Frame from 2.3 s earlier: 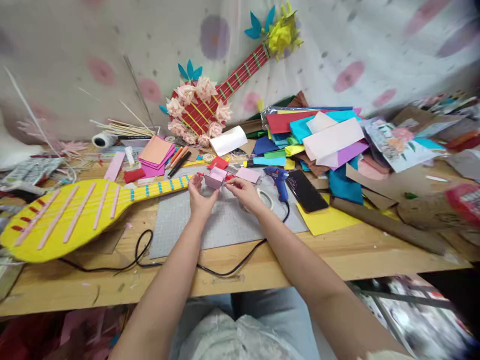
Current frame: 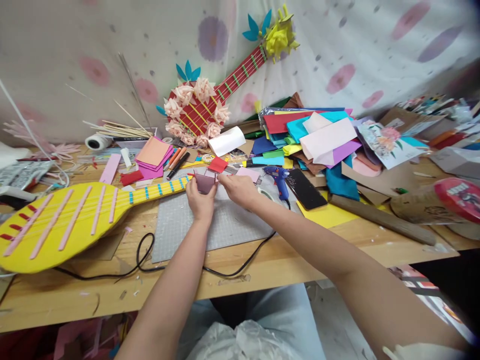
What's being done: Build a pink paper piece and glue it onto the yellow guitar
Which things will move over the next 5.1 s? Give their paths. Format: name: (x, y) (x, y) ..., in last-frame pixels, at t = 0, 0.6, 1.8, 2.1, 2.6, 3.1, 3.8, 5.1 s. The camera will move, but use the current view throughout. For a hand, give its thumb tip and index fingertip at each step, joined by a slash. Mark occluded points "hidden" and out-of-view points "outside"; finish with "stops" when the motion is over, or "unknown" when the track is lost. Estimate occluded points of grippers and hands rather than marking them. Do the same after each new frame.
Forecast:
pink folded paper piece: (205, 183) (200, 182) (207, 180) (207, 180) (206, 178) (224, 191) (234, 202) (226, 207)
left hand: (216, 183)/(196, 175) (212, 180)/(193, 174) (216, 186)/(199, 172) (217, 185)/(201, 171) (214, 184)/(193, 169) (211, 192)/(209, 177) (217, 185)/(213, 193) (211, 191)/(209, 196)
right hand: (224, 183)/(219, 180) (218, 179)/(216, 178) (220, 187)/(219, 186) (218, 188)/(218, 186) (222, 185)/(222, 184) (234, 173)/(235, 172) (231, 186)/(231, 182) (220, 189)/(219, 190)

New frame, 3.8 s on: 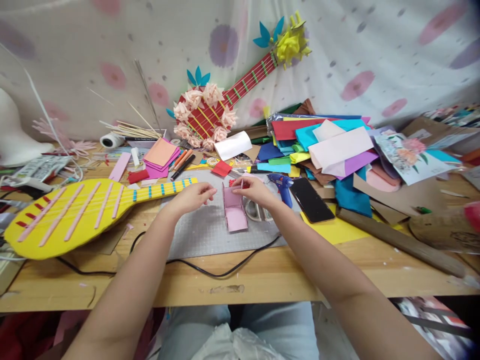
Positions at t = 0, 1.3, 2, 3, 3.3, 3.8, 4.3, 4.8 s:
pink folded paper piece: (234, 208) (225, 213) (224, 213) (225, 213) (225, 213) (230, 212) stops
left hand: (217, 190)/(213, 197) (211, 196)/(209, 200) (210, 194)/(208, 198) (210, 194)/(208, 198) (211, 194)/(210, 199) (215, 194)/(214, 198) (211, 198)/(206, 204) (211, 198)/(209, 196)
right hand: (232, 192)/(232, 188) (220, 194)/(220, 194) (219, 193)/(220, 195) (220, 194)/(221, 195) (221, 195)/(221, 195) (225, 194)/(224, 194) stops

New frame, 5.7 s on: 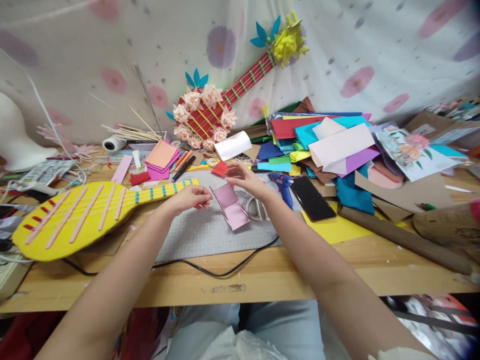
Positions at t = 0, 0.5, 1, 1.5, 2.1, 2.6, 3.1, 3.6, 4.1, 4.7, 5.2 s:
pink folded paper piece: (231, 206) (229, 207) (227, 205) (209, 167) (215, 178) (219, 177) (220, 177) (216, 177) (206, 173) stops
left hand: (216, 198)/(211, 200) (208, 205)/(206, 206) (215, 194)/(216, 183) (213, 183)/(203, 181) (213, 187)/(205, 190) (216, 187)/(210, 192) (219, 188)/(213, 193) (215, 187)/(211, 192) (205, 184)/(203, 191) (206, 187)/(207, 188) (208, 187)/(207, 190)
right hand: (226, 181)/(226, 168) (229, 193)/(227, 183) (231, 186)/(231, 181) (224, 190)/(228, 187) (221, 196)/(218, 196) (222, 196)/(222, 198) (221, 196)/(221, 198) (220, 198)/(219, 199) (222, 201)/(222, 202) (219, 201)/(218, 203) (219, 200)/(218, 202)

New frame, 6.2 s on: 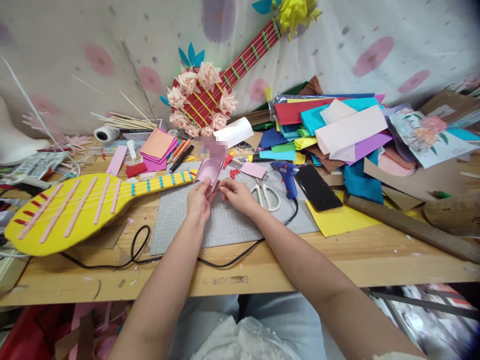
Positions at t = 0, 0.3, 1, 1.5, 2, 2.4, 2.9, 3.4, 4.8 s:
pink folded paper piece: (212, 164) (217, 164) (211, 163) (218, 167) (222, 165) (221, 167) (224, 167) (210, 161) (214, 177)
left hand: (210, 178)/(210, 181) (213, 178)/(213, 182) (207, 178)/(209, 182) (213, 179)/(215, 182) (215, 180)/(215, 183) (215, 180)/(214, 184) (215, 181)/(216, 184) (207, 177)/(207, 179) (221, 190)/(218, 189)
right hand: (220, 189)/(218, 191) (223, 187)/(221, 190) (224, 188)/(225, 188) (222, 188)/(223, 189) (223, 188)/(226, 192) (223, 188)/(226, 192) (222, 190)/(224, 192) (225, 193)/(224, 195) (251, 199)/(261, 185)

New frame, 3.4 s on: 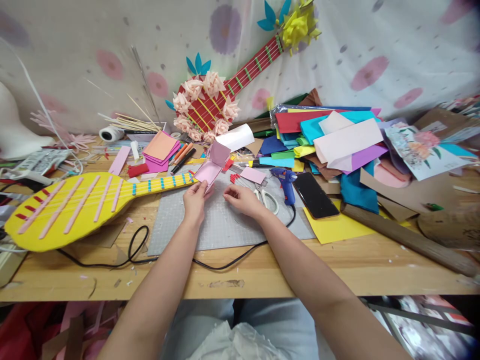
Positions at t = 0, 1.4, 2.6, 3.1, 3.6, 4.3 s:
pink folded paper piece: (212, 165) (216, 180) stops
white-handled scissors: (263, 196) (257, 199) (225, 201) (219, 197) (198, 189) (257, 187)
left hand: (208, 180)/(208, 182) (221, 194)/(218, 192) (215, 196)/(213, 197) (208, 193)/(206, 196) (182, 188)/(184, 187) (193, 169)/(194, 169)
right hand: (224, 196)/(224, 198) (250, 203)/(261, 190) (221, 215)/(228, 191) (221, 204)/(222, 194) (204, 195)/(207, 185) (257, 191)/(261, 184)

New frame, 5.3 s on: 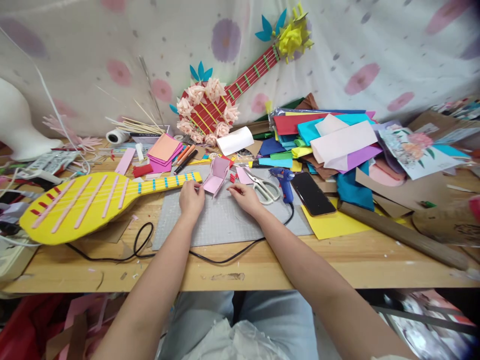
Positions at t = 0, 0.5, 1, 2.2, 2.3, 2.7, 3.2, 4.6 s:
pink folded paper piece: (217, 176) (205, 170) (207, 172) (210, 171) (211, 171) (215, 171) (216, 172) (226, 175)
left hand: (201, 187)/(201, 188) (192, 181)/(190, 183) (192, 182)/(190, 184) (193, 182)/(191, 183) (193, 182)/(191, 183) (197, 182)/(195, 184) (199, 183)/(197, 184) (213, 185)/(207, 184)
right hand: (230, 190)/(227, 190) (222, 193)/(220, 195) (219, 194)/(216, 195) (221, 194)/(217, 195) (221, 194)/(217, 194) (217, 196)/(215, 190) (220, 194)/(217, 196) (221, 187)/(224, 181)

